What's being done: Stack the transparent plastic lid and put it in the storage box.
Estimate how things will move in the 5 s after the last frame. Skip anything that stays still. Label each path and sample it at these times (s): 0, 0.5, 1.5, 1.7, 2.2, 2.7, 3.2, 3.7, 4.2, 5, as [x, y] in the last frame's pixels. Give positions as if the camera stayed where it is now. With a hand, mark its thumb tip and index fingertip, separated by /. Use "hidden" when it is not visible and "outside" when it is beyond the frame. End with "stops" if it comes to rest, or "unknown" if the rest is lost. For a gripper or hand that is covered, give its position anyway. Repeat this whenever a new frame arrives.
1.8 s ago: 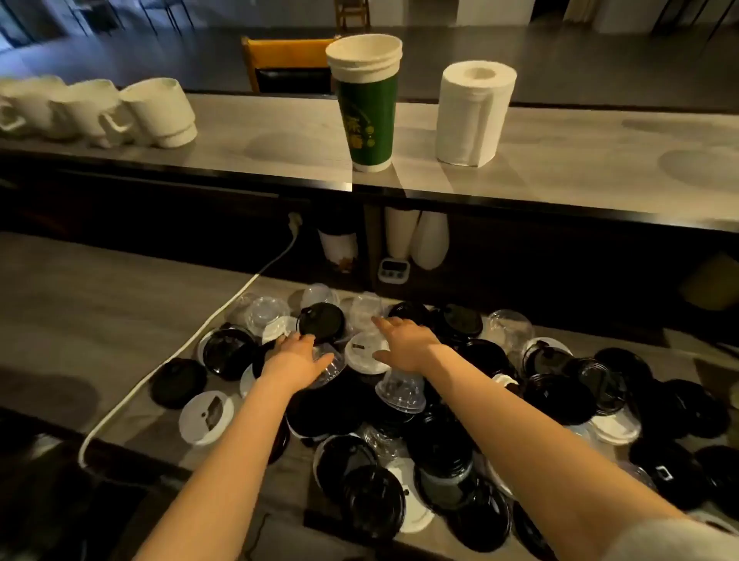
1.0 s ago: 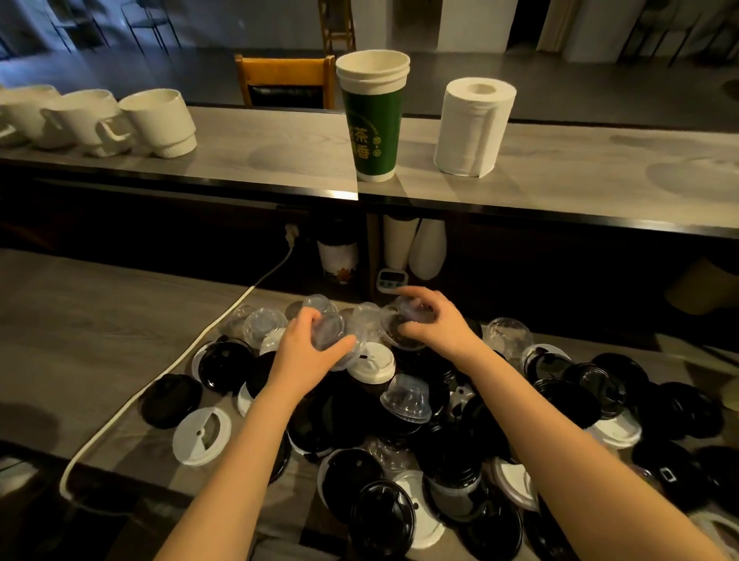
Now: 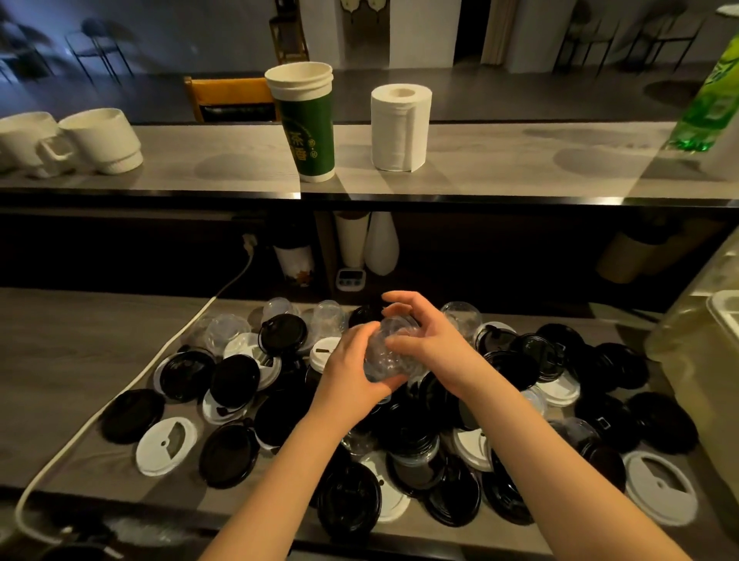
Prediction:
transparent dome lid: [388, 352] [308, 338] [333, 330] [340, 330] [365, 335] [344, 347] [350, 360] [501, 336] [733, 335] outside
transparent dome lid: [394, 347] [311, 335] [338, 329] [345, 329] [367, 334] [345, 348] [351, 359] [503, 335] [734, 335] outside
transparent dome lid: [367, 384] [367, 384] [366, 325] [369, 326] [370, 335] [347, 347] [352, 360] [500, 336] [724, 336] outside
black cup lid: [408, 429] [408, 429] [408, 429] [408, 429] [408, 429] [408, 429] [411, 396] [599, 348] outside outside
left hand: [405, 374]/[381, 319] [331, 352]/[282, 308] [321, 317]/[324, 315] [329, 320]/[340, 314] [348, 319]/[355, 317] [327, 333]/[324, 327] [334, 344]/[333, 338] [505, 330]/[483, 314] [706, 324]/[700, 317] outside
right hand: [384, 342]/[380, 300] [373, 336]/[372, 307] [359, 346]/[362, 300] [362, 347]/[365, 297] [359, 359]/[362, 308] [396, 420]/[394, 368] [392, 424]/[398, 360] [567, 367]/[590, 313] outside [724, 358]/[714, 349]

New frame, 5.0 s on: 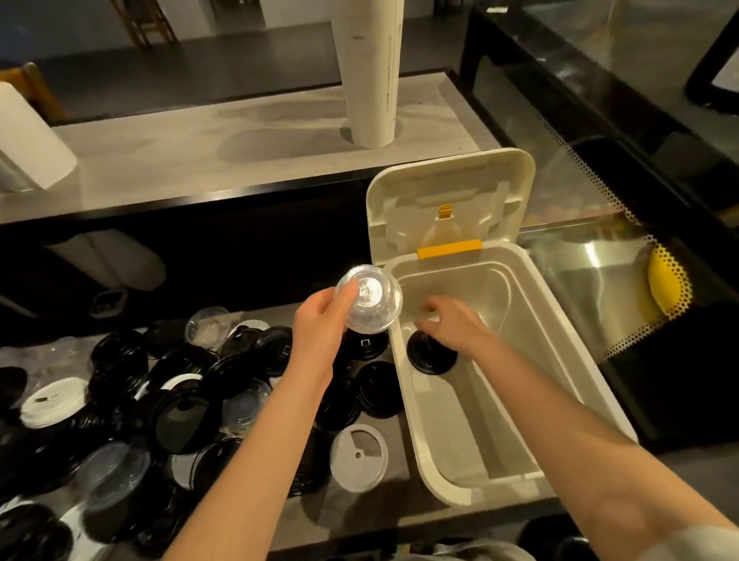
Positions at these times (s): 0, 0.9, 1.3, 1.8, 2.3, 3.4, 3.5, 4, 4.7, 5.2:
transparent dome lid: [369, 298] [485, 361] [478, 360] stops
transparent dome lid: [371, 298] [485, 360] [478, 358] stops
transparent dome lid: [371, 297] [485, 359] [478, 357] stops
white cup lid: [358, 457] [358, 457] [358, 457] [358, 457] [358, 457] [343, 426] [336, 412] [428, 315] [441, 393] [445, 394]
black cup lid: [312, 463] [312, 463] [312, 463] [312, 463] [312, 463] [301, 455] [303, 441] [325, 330] [371, 312] [413, 307]
left hand: [356, 283]/[358, 286] [418, 326]/[404, 280] [418, 327]/[406, 284] [420, 328]/[404, 286] [284, 369]/[274, 328] [284, 483]/[310, 410] [289, 477]/[307, 401] [338, 360]/[313, 289] [390, 340]/[356, 275] [426, 340]/[404, 265]
right hand: [415, 319]/[420, 308] [478, 359]/[468, 329] [466, 340]/[462, 315] [460, 345]/[460, 319] [329, 350]/[329, 310] [325, 455]/[362, 390] [315, 439]/[354, 374] [405, 340]/[457, 282] [448, 420]/[433, 371] [429, 282]/[428, 269]

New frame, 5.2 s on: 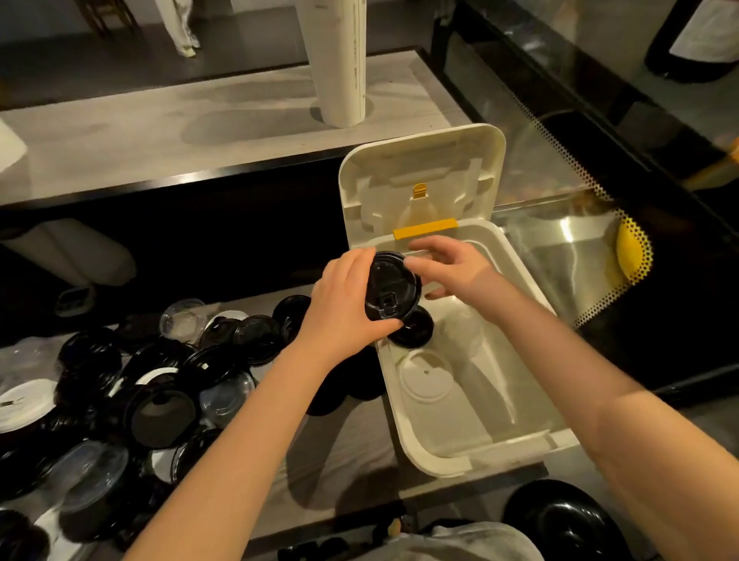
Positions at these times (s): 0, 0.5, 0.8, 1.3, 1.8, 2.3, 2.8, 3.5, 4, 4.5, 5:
black cup lid: [389, 286] [419, 296] [407, 311] [410, 324] [394, 331] stops
transparent dome lid: [247, 428] [247, 428] [247, 428] [247, 428] [247, 428] [241, 427] [263, 371] [204, 314] [192, 351] [192, 365] [175, 364]
transparent dome lid: [226, 398] [226, 398] [226, 398] [226, 398] [226, 398] [226, 398] [228, 398] [221, 323] [216, 347] [214, 359] [196, 360]
left hand: [403, 319]/[379, 245] [388, 313]/[364, 260] [387, 313]/[364, 259] [385, 313]/[365, 261] [256, 321]/[240, 287] [219, 416]/[222, 369] [207, 410]/[235, 367] [238, 352]/[206, 305] [199, 326]/[211, 317] [190, 322]/[198, 322] [191, 350]/[181, 329]
right hand: [404, 261]/[403, 248] [423, 292]/[423, 275] [408, 305]/[407, 285] [411, 301]/[415, 293] [324, 268]/[329, 252] [252, 441]/[258, 391] [268, 390]/[283, 340] [213, 336]/[227, 286] [207, 370]/[208, 308] [216, 383]/[222, 330] [255, 420]/[249, 373]

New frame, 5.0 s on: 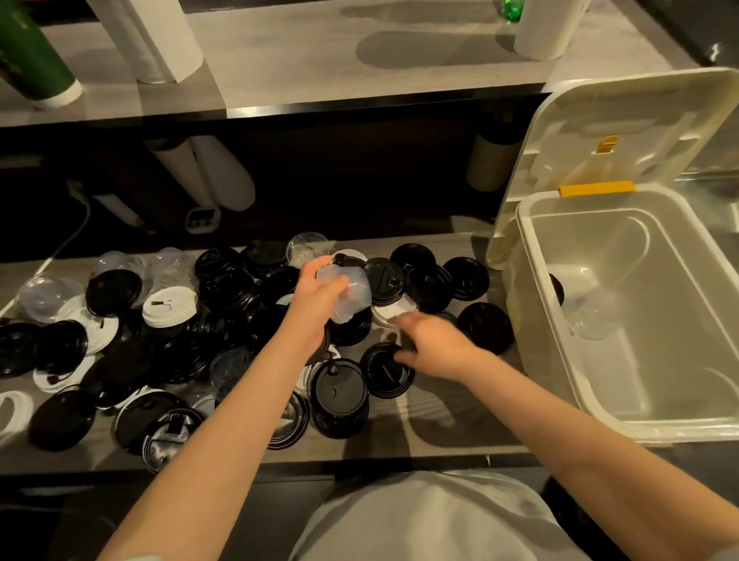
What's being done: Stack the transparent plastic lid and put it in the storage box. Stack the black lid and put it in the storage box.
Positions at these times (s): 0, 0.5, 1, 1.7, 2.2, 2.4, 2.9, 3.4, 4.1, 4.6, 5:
transparent dome lid: [345, 290] [346, 288] [446, 253] [491, 250] [567, 229] [616, 234] [649, 286] [607, 302] [609, 308] [613, 310] [607, 310]
transparent dome lid: [343, 290] [343, 289] [440, 254] [482, 253] [555, 231] [603, 235] [645, 287] [604, 304] [607, 309] stops
black cup lid: [387, 369] [387, 356] [539, 250] [537, 286] [553, 290] stops
left hand: [347, 280]/[334, 259] [343, 294]/[328, 262] [431, 250]/[434, 232] [489, 238]/[458, 229] [568, 211]/[527, 205] [627, 211]/[595, 208] [571, 293]/[553, 247] [568, 292]/[552, 247] [571, 293]/[553, 246] [575, 293]/[555, 243] [433, 273]/[420, 243]
right hand: [393, 355]/[384, 311] [388, 380]/[382, 318] [515, 282]/[549, 219] [532, 306]/[543, 274] [571, 215]/[559, 218] [619, 225]/[593, 210] [636, 285]/[646, 253] [614, 284]/[597, 269] [597, 305]/[581, 269] [590, 311]/[593, 270] [525, 245]/[519, 220]

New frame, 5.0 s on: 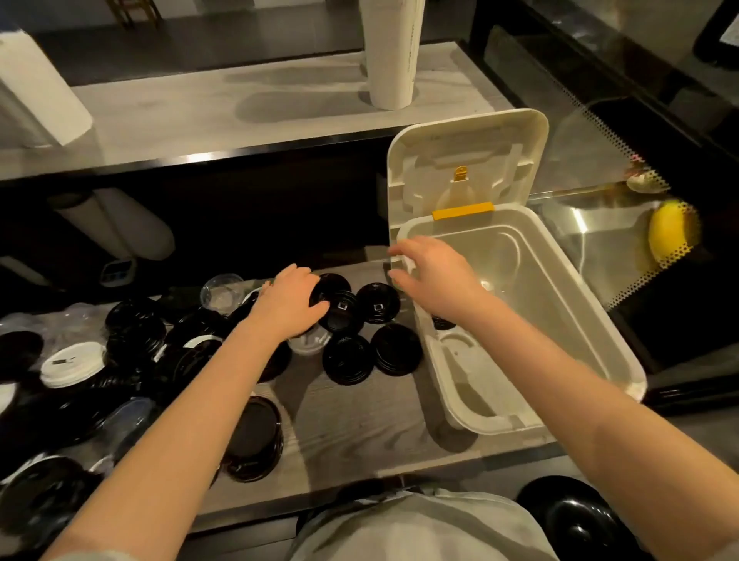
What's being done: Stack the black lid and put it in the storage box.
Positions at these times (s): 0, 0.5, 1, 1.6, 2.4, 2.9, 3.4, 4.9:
black cup lid: [297, 311] [297, 311] [292, 294] [284, 296] [275, 311] [247, 329] [256, 342] [168, 362]
black cup lid: [396, 349] [384, 344] [356, 294] [296, 281] [276, 307] [248, 325] [258, 339] [167, 359]
black cup lid: [348, 359] [348, 359] [348, 359] [348, 359] [348, 359] [343, 367] [308, 330] [257, 338]
left hand: [327, 300]/[317, 273] [294, 337]/[293, 285] [300, 314]/[278, 268] [268, 297]/[280, 268] [261, 300]/[259, 293] [234, 319]/[226, 311] [251, 333]/[245, 325] [153, 367]/[140, 353]
right hand: [390, 265]/[387, 243] [385, 363]/[383, 318] [331, 311]/[361, 272] [290, 263]/[298, 248] [316, 303]/[321, 289] [326, 369]/[356, 338] [300, 327]/[307, 308] [233, 456]/[249, 383]

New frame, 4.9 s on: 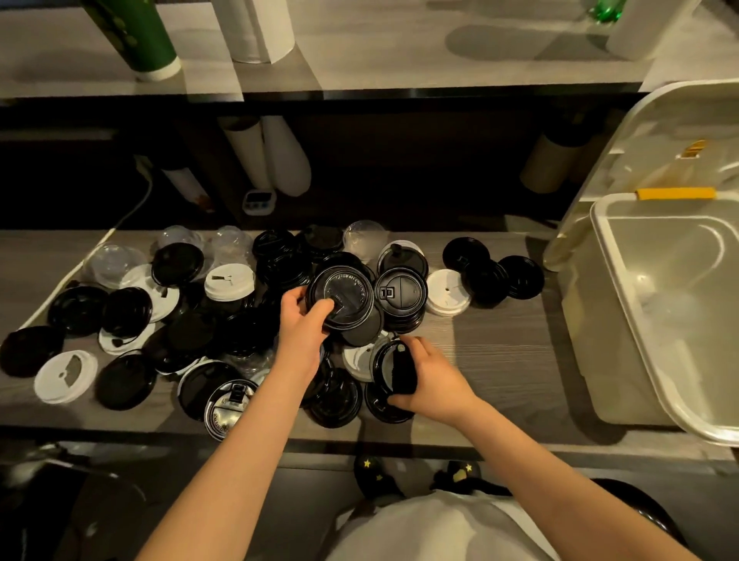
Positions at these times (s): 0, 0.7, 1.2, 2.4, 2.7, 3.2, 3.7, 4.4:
black cup lid: [341, 298] [533, 228] [632, 245] [661, 241] [629, 276] [596, 288] [603, 288] hidden
black cup lid: [342, 296] [533, 226] [634, 243] [662, 237] [629, 272] [597, 286] [604, 285] hidden
large black lid with tab: [395, 367] [644, 228] [683, 377] [644, 391] stops
left hand: [331, 301]/[313, 285] [518, 225]/[507, 208] [616, 240]/[604, 223] [649, 242]/[616, 207] [631, 269]/[604, 268] [633, 267]/[603, 224] [632, 268]/[612, 222] [475, 246]/[455, 212]
right hand: [387, 398]/[399, 333] [626, 246]/[676, 196] [715, 409]/[681, 351] [673, 226]/[670, 215] [626, 261]/[637, 259] [603, 269]/[607, 258] [610, 296]/[605, 260] [567, 217]/[567, 189]

